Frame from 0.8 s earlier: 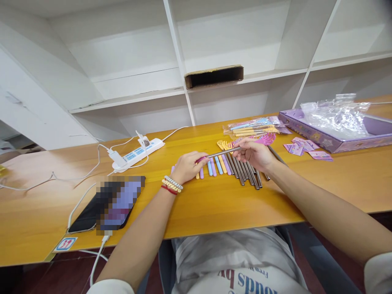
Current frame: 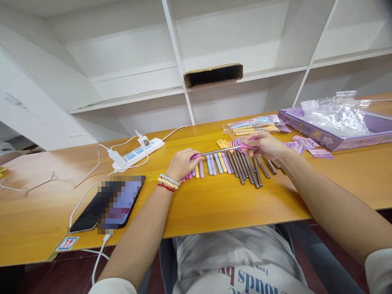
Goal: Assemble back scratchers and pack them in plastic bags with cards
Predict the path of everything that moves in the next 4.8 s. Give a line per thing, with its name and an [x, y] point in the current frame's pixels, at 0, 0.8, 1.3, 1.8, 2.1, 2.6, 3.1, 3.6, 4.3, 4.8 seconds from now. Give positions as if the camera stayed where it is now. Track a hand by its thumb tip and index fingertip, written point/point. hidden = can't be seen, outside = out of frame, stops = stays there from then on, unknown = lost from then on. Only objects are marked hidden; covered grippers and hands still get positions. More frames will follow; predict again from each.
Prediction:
pink handle grip: [192, 158] [193, 160] [193, 160] [193, 159] [193, 160] [195, 161] [196, 162] [194, 159] [195, 161] [201, 161]
left hand: [202, 158]/[200, 156] [202, 160]/[202, 165] [201, 160]/[201, 161] [201, 161]/[199, 165] [201, 161]/[200, 165] [203, 161]/[202, 164] [204, 162]/[203, 164] [204, 160]/[201, 160] [200, 163]/[201, 162] [207, 161]/[207, 162]
right hand: [242, 144]/[245, 146] [240, 146]/[242, 145] [239, 146]/[243, 148] [238, 146]/[242, 149] [237, 148]/[241, 149] [235, 147]/[240, 150] [234, 149]/[239, 151] [233, 148]/[237, 150] [237, 158]/[236, 154] [234, 158]/[235, 157]

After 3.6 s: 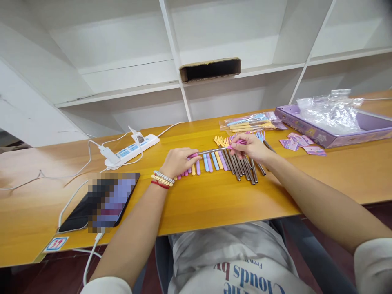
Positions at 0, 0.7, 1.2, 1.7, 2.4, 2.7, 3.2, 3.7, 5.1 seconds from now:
pink handle grip: [190, 156] [191, 159] [197, 158] [201, 158] stops
telescopic metal rod with pink claw: [220, 149] [222, 153] [225, 153] stops
left hand: [200, 157]/[197, 157] [196, 160]/[198, 160] [203, 158]/[203, 160] [209, 159]/[207, 160] [210, 160]/[205, 164] [209, 162]/[201, 169] stops
right hand: [230, 145]/[234, 147] [233, 155]/[232, 151] [230, 155]/[232, 154] [230, 155]/[232, 153] [228, 156]/[230, 155] [229, 157]/[230, 156] stops

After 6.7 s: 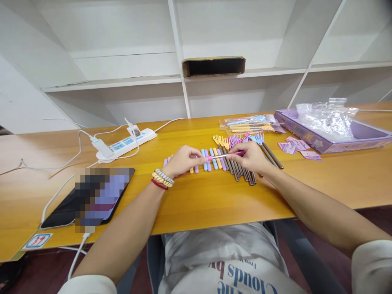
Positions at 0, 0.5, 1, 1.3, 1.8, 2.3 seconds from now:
left hand: [209, 160]/[205, 164] [213, 161]/[208, 165] [212, 161]/[207, 164] [209, 162]/[204, 164] [216, 163]/[214, 159] [212, 160]/[209, 162]
right hand: [226, 157]/[229, 158] [226, 157]/[229, 158] [227, 157]/[230, 158] [226, 159]/[228, 161] [223, 160]/[223, 162] [221, 162]/[219, 163]

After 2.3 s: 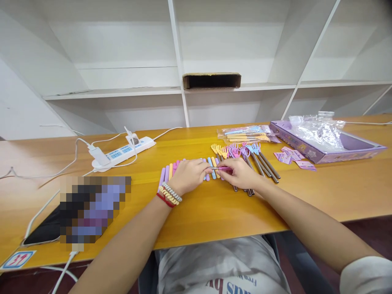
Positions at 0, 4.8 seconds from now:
pink handle grip: [201, 169] [235, 245]
telescopic metal rod with pink claw: [218, 168] [259, 248]
left hand: [211, 170]/[208, 171] [241, 259]/[225, 235]
right hand: [220, 172]/[218, 172] [261, 260]/[239, 239]

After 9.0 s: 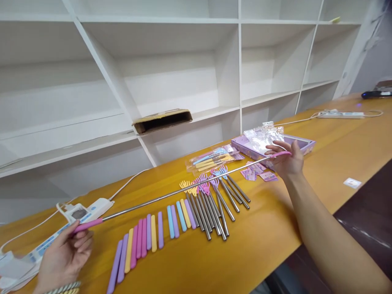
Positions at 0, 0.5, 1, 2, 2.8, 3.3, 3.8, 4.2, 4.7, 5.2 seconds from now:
pink handle grip: hidden hidden [162, 216] [60, 235] [167, 212] [89, 224] [120, 218] [177, 214] [191, 211] [225, 190]
telescopic metal rod with pink claw: [199, 183] [195, 190] [190, 199] [200, 182] [195, 198] [198, 179] [197, 184] [202, 196] [210, 190] [231, 163]

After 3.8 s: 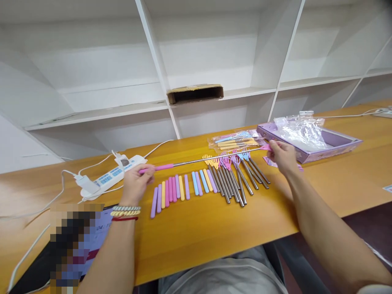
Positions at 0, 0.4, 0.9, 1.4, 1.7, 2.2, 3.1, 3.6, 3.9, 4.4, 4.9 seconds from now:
pink handle grip: [157, 168] [202, 176] [214, 177] [247, 167] [255, 174] [262, 172] [261, 171] [241, 182] [208, 197] [163, 172] [166, 174]
telescopic metal rod with pink claw: [222, 155] [226, 166] [235, 162] [258, 143] [253, 146] [260, 144] [261, 145] [245, 150] [224, 167] [164, 144] [173, 149]
left hand: [155, 170]/[154, 170] [202, 180]/[203, 187] [211, 189]/[210, 180] [203, 199]/[195, 173] unknown
right hand: [271, 141]/[270, 150] [233, 159]/[235, 171] [231, 163]/[228, 165] [254, 144]/[254, 152] [250, 146]/[252, 157] [258, 144]/[259, 153] [259, 144]/[259, 152] [241, 152]/[240, 163] [218, 172]/[214, 181] [240, 129]/[239, 128] [228, 125]/[229, 126]

